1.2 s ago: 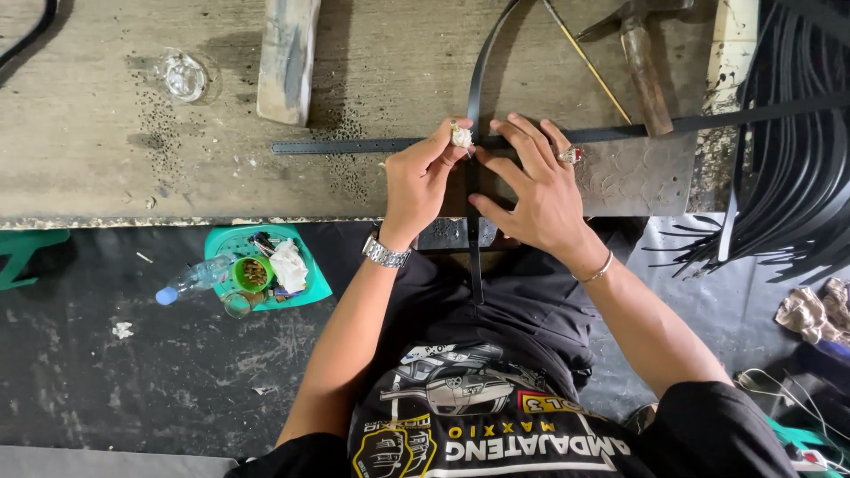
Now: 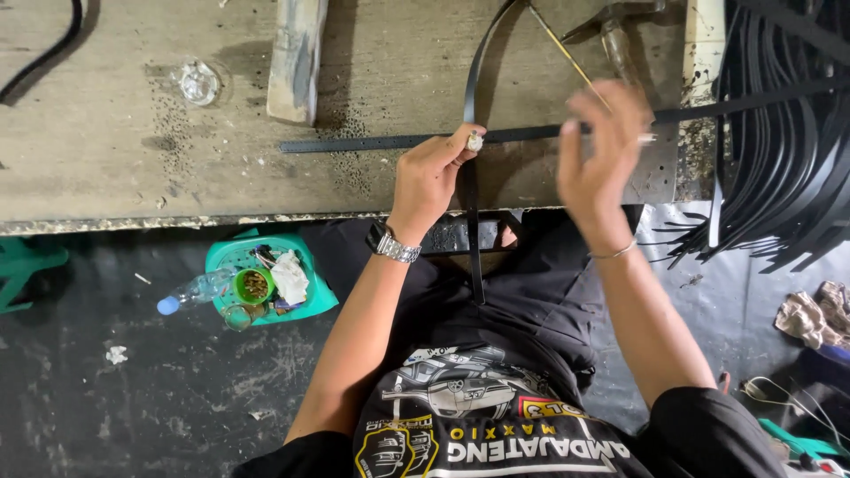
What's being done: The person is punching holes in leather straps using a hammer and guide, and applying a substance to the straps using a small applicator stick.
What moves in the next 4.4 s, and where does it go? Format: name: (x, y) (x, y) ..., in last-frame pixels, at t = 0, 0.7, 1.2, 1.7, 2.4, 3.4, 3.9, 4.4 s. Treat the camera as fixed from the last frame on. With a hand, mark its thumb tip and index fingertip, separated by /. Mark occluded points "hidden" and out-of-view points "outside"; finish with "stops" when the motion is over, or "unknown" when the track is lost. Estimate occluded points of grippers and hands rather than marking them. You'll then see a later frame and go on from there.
claw hammer with wooden handle: (619, 50) (600, 82) (568, 157) (626, 69) (628, 53) stops
metal hole punch with white-wrapped top: (474, 143) (472, 154) (475, 152) (471, 148) (403, 125) (439, 126) (450, 129) (453, 128)
left hand: (468, 145)/(483, 124) (469, 155)/(479, 136) (474, 155)/(481, 137) (470, 156)/(477, 130) (395, 122)/(404, 104) (437, 126)/(432, 101) (447, 129)/(450, 104) (452, 131)/(454, 106)
right hand: (569, 117)/(573, 94) (585, 130)/(602, 135) (537, 193)/(562, 186) (612, 98)/(640, 73) (466, 167)/(469, 129) (466, 178)/(474, 144) stops

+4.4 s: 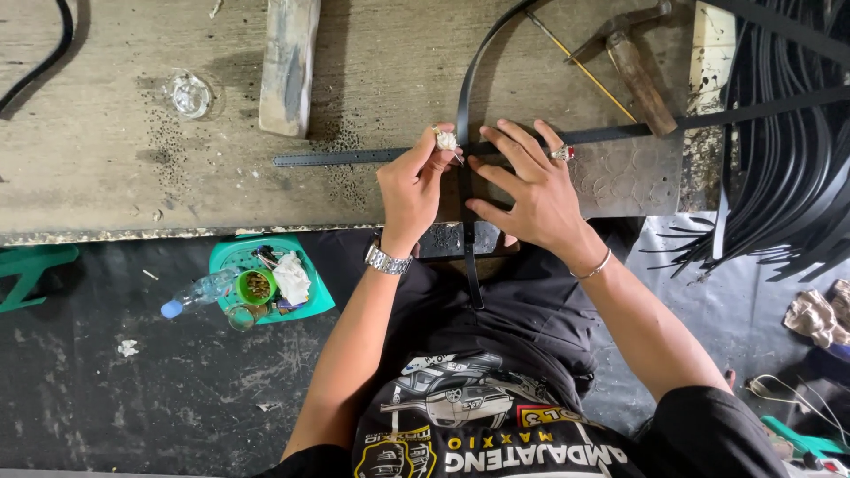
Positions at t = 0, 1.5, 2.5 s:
claw hammer with wooden handle: (635, 68) (633, 65) (492, 192)
metal hole punch with white-wrapped top: (449, 145) (465, 156) (459, 161)
left hand: (448, 148)/(449, 122) (457, 168)/(470, 140) (462, 158)/(466, 139)
right hand: (463, 195)/(473, 165) (634, 86)/(663, 71) (510, 200)/(543, 208)

